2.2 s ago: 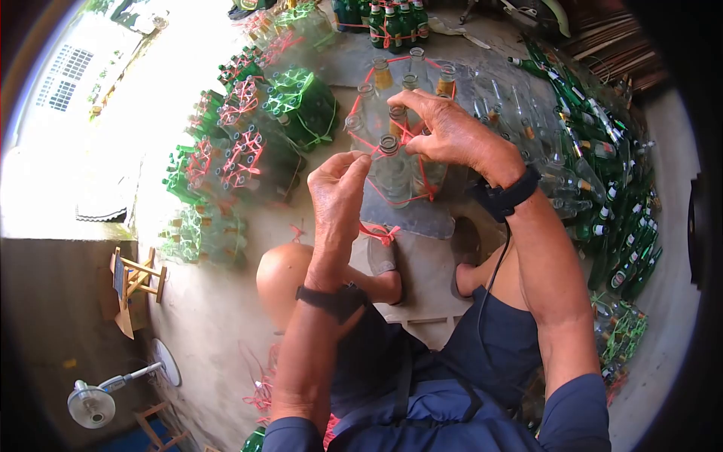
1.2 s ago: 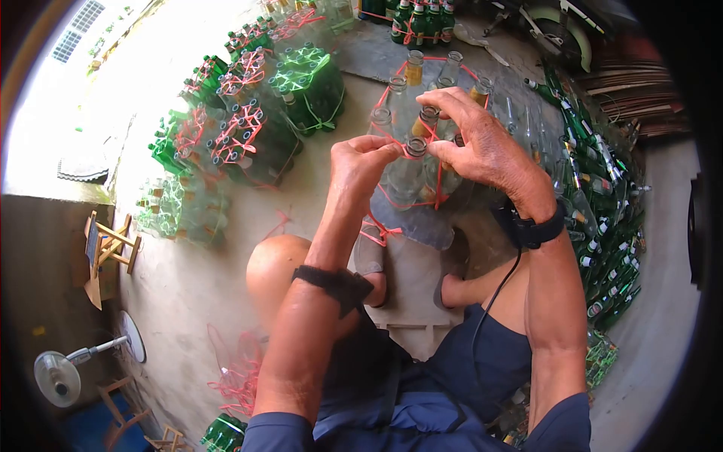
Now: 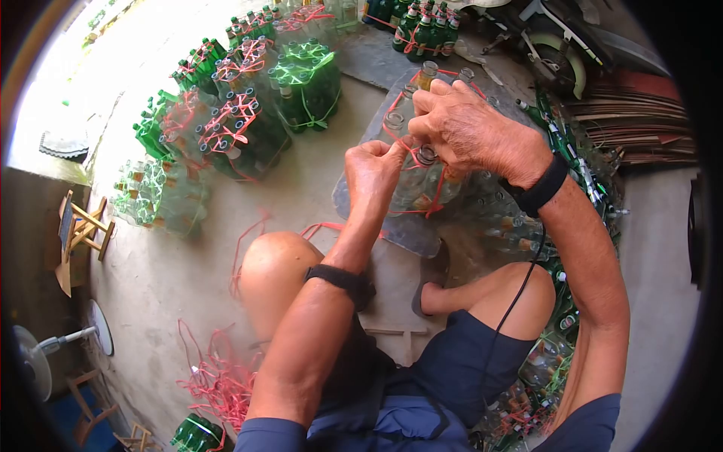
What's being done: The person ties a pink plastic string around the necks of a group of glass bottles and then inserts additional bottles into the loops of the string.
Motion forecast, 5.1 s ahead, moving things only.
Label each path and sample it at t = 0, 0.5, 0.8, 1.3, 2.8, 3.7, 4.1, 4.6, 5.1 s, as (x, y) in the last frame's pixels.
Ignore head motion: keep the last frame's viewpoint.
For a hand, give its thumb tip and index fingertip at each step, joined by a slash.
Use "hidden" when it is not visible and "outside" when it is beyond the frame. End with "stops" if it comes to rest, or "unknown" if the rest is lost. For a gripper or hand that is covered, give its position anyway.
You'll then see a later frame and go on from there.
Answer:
pink plastic string: (409, 147) (420, 144) (425, 141) (423, 138) (408, 142) (414, 138) (418, 141) (441, 151) (447, 152)
left hand: (409, 138)/(400, 162) (408, 140)/(407, 156) (407, 146)/(410, 157) (405, 150)/(414, 158) (387, 142)/(381, 144) (385, 133)/(394, 112) (392, 136)/(394, 119) (419, 160)/(412, 146) (426, 157)/(408, 153)
right hand: (448, 152)/(428, 146) (456, 136)/(461, 129) (460, 124)/(470, 120) (447, 110)/(457, 106) (449, 163)/(457, 160) (455, 169)/(462, 156) (460, 163)/(464, 154) (480, 139)/(475, 134) (494, 151)/(489, 140)

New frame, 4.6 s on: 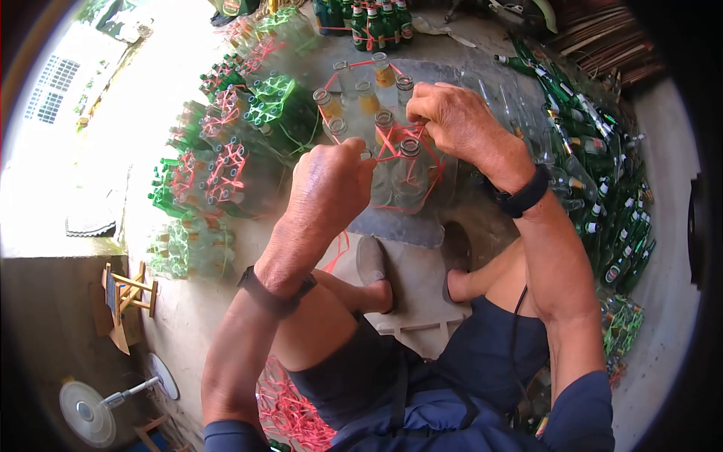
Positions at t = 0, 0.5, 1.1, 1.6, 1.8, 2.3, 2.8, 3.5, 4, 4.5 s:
pink plastic string: (387, 147) (391, 147) (382, 148) (380, 150) (379, 154) (378, 154) (377, 155) (354, 153) (358, 151) (356, 146)
left hand: (367, 164)/(359, 153) (370, 159)/(353, 161) (362, 143)/(353, 142) (363, 144)/(353, 144) (349, 150)/(344, 149) (346, 157)/(341, 162) (346, 165)/(349, 169) (353, 154)/(359, 156) (358, 149)/(364, 162) (359, 143)/(366, 160)
right hand: (429, 118)/(422, 115) (440, 127)/(429, 117) (411, 160)/(399, 142) (415, 153)/(404, 147) (411, 158)/(400, 141) (412, 158)/(400, 144) (413, 159)/(399, 140) (369, 140)/(356, 147) (377, 139)/(363, 145) (361, 142)/(372, 132)

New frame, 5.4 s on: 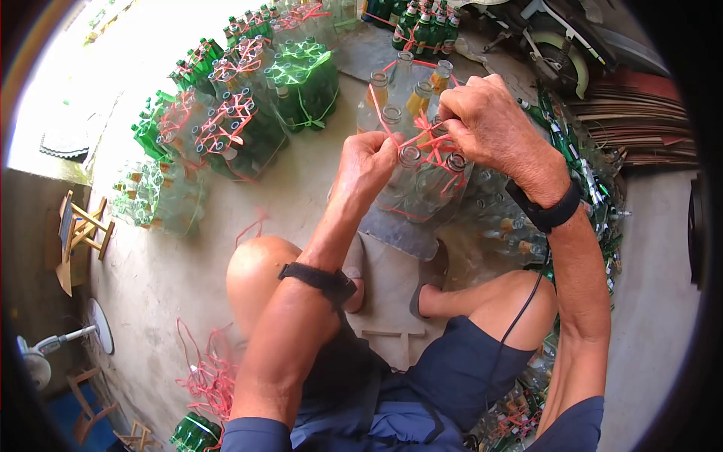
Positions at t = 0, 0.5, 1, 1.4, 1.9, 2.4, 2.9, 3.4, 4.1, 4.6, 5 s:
bundle of clear glass bottles: (418, 141) (418, 141) (418, 141) (418, 141) (418, 138) (419, 136) (419, 135) (424, 142) (440, 165) (434, 170) (436, 170)
pink plastic string: (416, 138) (416, 134) (414, 134) (410, 140) (402, 135) (411, 133) (411, 133) (438, 143) (450, 139) (442, 141) (441, 141)
left hand: (397, 137)/(401, 153) (398, 136)/(403, 150) (396, 140)/(398, 150) (391, 149)/(391, 157) (380, 140)/(375, 142) (378, 125)/(383, 103) (382, 122)/(392, 103) (407, 166)/(408, 144) (408, 173)/(411, 155) (409, 161)/(408, 148) (405, 160)/(408, 144)
right hand: (454, 120)/(459, 119) (454, 110)/(456, 109) (454, 118)/(447, 116) (459, 132)/(457, 127) (450, 167)/(454, 159) (452, 166)/(458, 160) (450, 173)/(459, 161) (484, 149)/(481, 134) (481, 150)/(481, 134) (479, 157)/(478, 138) (482, 159)/(481, 139)

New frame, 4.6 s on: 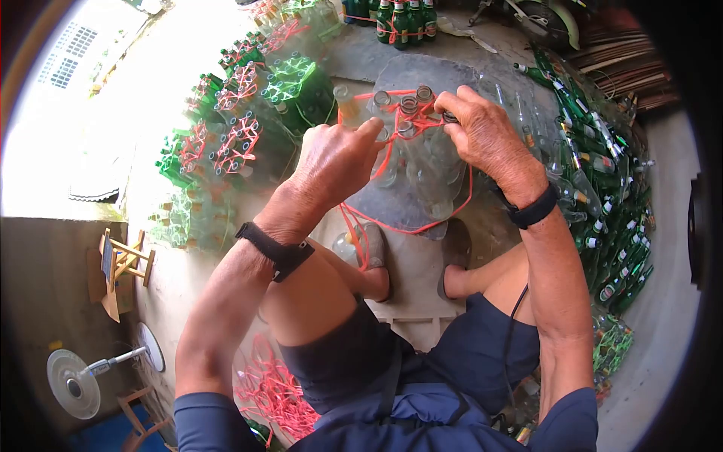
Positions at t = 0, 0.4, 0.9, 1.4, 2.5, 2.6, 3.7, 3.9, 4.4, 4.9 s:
bundle of clear glass bottles: (412, 149) (415, 149) (412, 148) (411, 145) (411, 150) (412, 149) (418, 143) (418, 143) (422, 143) (428, 141)
pink plastic string: (404, 120) (405, 120) (402, 120) (397, 121) (386, 135) (388, 133) (392, 126) (393, 126) (402, 125) (411, 123)
left hand: (378, 146)/(374, 134) (376, 145)/(376, 130) (369, 144)/(365, 121) (372, 141)/(354, 118) (378, 159)/(384, 162) (378, 159)/(385, 160) (374, 147)/(358, 128) (377, 138)/(364, 124) (391, 138)/(380, 137) (400, 142)/(386, 147)

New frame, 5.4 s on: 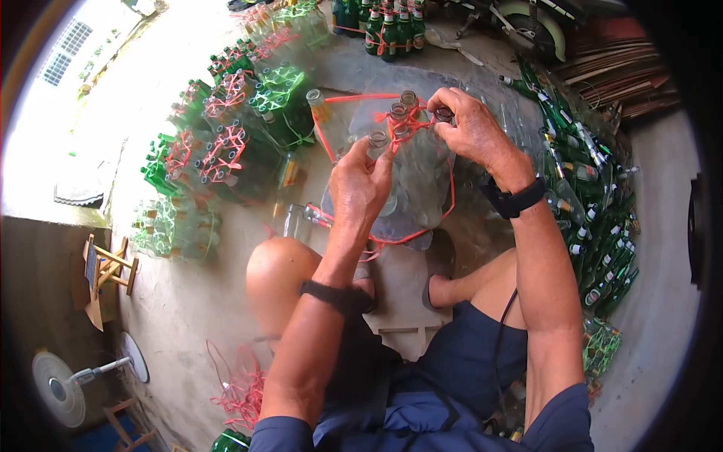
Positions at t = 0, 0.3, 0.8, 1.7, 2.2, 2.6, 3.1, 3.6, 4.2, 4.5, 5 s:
pink plastic string: (395, 133) (398, 131) (403, 127) (400, 130) (394, 134) (395, 137) (388, 156) (396, 160) (394, 151) (394, 140) (389, 136)
left hand: (390, 154)/(376, 146) (395, 157)/(378, 142) (405, 152)/(389, 143) (398, 160)/(385, 146) (390, 158)/(379, 159) (386, 164)/(376, 155) (373, 190)/(370, 184) (397, 206)/(407, 210) (386, 177)/(400, 177) (383, 155)/(394, 152) (381, 146)/(368, 132)
right hand: (443, 123)/(436, 106) (445, 121)/(440, 108) (448, 124)/(440, 106) (428, 124)/(397, 102) (422, 128)/(399, 107) (414, 131)/(398, 110) (409, 124)/(401, 108) (409, 123)/(402, 109) (414, 125)/(402, 111) (414, 124)/(399, 108) (408, 121)/(395, 105)

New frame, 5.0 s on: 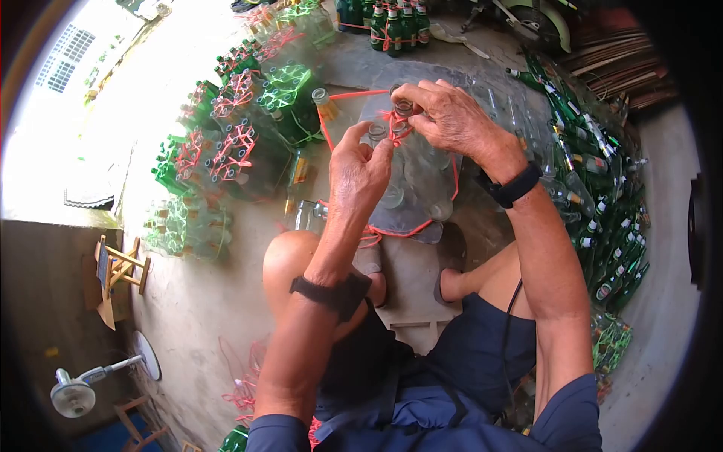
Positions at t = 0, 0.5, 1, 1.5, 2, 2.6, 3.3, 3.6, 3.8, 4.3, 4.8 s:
bundle of clear glass bottles: (411, 153) (410, 150) (402, 153) (407, 153) (402, 157) (395, 159) (368, 142) stops
pink plastic string: (395, 129) (402, 125) (400, 140) (400, 140) (396, 136) (390, 143) (363, 134) stops
left hand: (388, 139)/(375, 126) (401, 144)/(389, 134) (342, 130)/(312, 109) (344, 107)/(328, 98) (349, 112)/(330, 102) (351, 113)/(332, 105) (356, 115)/(337, 106) (358, 113)/(338, 106) (357, 115)/(339, 106) (354, 115)/(337, 106) (351, 114)/(333, 114)
right hand: (414, 114)/(400, 98) (423, 117)/(410, 101) (427, 117)/(413, 100) (426, 118)/(414, 103) (427, 118)/(413, 103) (411, 115)/(401, 97) (357, 201)/(357, 185) (362, 189)/(356, 180) (364, 187)/(359, 177) (369, 156)/(372, 145) (371, 145)/(378, 141)

